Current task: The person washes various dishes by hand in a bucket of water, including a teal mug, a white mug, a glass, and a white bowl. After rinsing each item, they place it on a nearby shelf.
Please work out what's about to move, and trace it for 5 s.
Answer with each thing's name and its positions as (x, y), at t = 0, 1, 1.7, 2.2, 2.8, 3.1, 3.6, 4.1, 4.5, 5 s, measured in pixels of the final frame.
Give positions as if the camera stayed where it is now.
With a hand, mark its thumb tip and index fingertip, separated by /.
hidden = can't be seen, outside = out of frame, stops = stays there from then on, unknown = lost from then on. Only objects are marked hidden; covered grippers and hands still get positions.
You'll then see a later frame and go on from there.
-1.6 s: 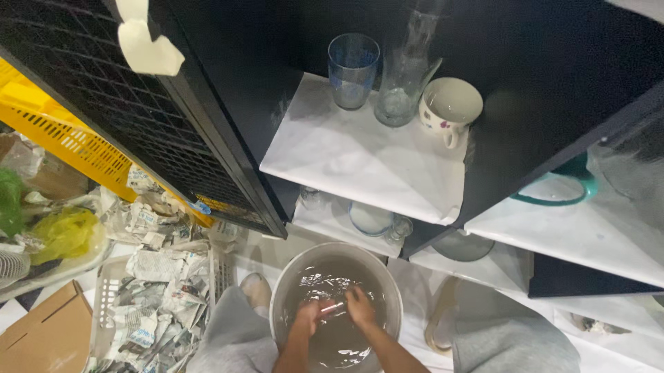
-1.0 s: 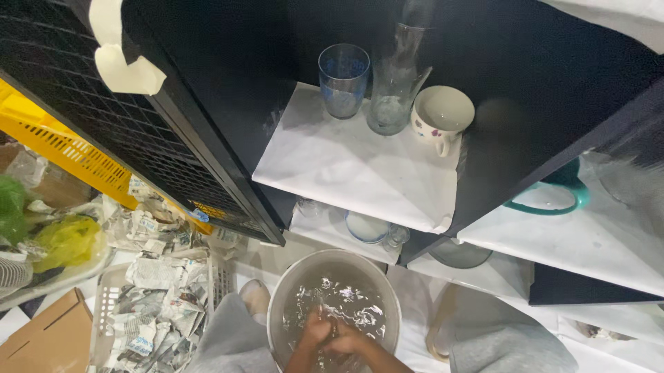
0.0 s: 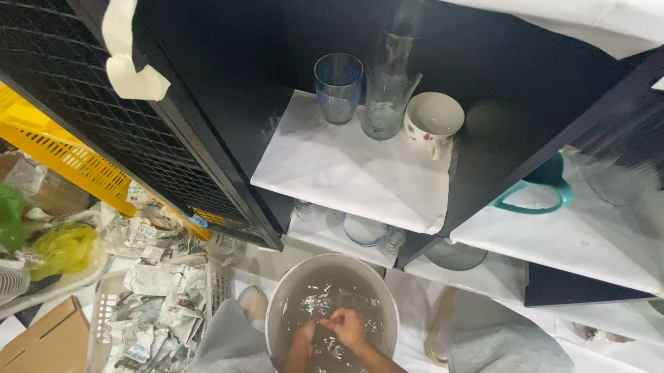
tall clear drinking glass: (323, 325) (332, 325) (326, 303) (328, 305) (327, 327) (321, 331) (342, 326) (343, 312) (343, 310) (337, 316)
left hand: (314, 315)/(314, 323) (325, 311)/(331, 325) (337, 291)/(326, 289) (336, 296)/(326, 295) (321, 313)/(321, 322) (316, 315)/(322, 321) (333, 316)/(338, 329) (349, 336)/(339, 313) (341, 329)/(328, 311) (334, 327)/(326, 302)
right hand: (322, 323)/(332, 322) (331, 312)/(344, 324) (342, 289)/(333, 294) (339, 293)/(327, 303) (326, 326)/(325, 320) (323, 328)/(321, 326) (348, 297)/(353, 304) (333, 302)/(347, 292) (352, 293)/(350, 294) (339, 329)/(340, 297)

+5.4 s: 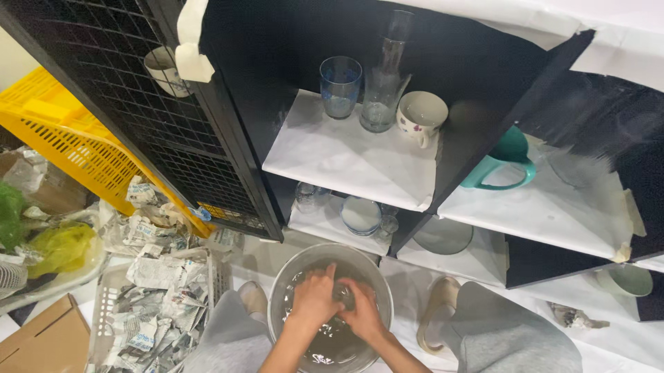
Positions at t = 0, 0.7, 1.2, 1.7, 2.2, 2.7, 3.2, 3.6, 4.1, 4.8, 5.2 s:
tall clear drinking glass: (341, 296) (349, 295) (336, 296) (355, 309) (348, 295) (337, 291) (322, 232) (303, 118) (290, 103) (296, 74) (296, 70)
left hand: (338, 308)/(331, 267) (342, 318)/(337, 281) (303, 300)/(310, 266) (301, 300)/(309, 266) (316, 302)/(319, 273) (338, 297)/(337, 272) (287, 234)/(306, 229) (314, 245)/(322, 233) (326, 260)/(328, 244) (332, 265)/(332, 247) (343, 275)/(342, 256)
right hand: (337, 312)/(341, 281) (337, 306)/(350, 279) (326, 311)/(339, 283) (328, 314)/(348, 289) (335, 312)/(355, 292) (331, 310)/(345, 273) (321, 248)/(339, 212) (284, 135)/(312, 99) (278, 129)/(307, 111) (280, 129)/(282, 102) (315, 227)/(309, 216)

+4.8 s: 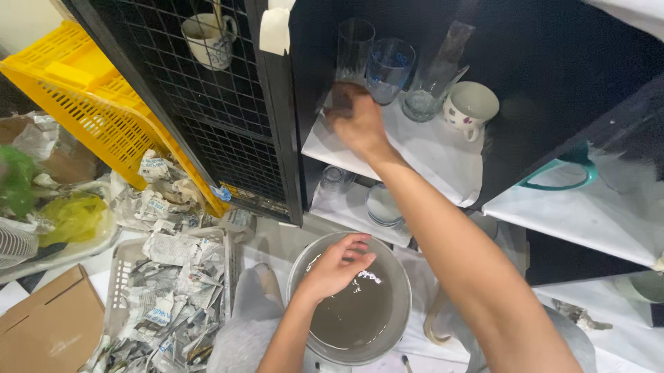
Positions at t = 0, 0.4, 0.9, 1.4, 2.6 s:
large clear glass carafe: (643, 162) (643, 162) (643, 162) (643, 162) outside
left hand: (372, 260)/(368, 241) (380, 270)/(376, 250) (399, 294)/(392, 265) (383, 309)/(377, 278) (384, 317)/(378, 287)
right hand: (331, 115)/(335, 86) (375, 221)/(371, 210) (443, 284)/(449, 278) (546, 261)/(552, 259) outside

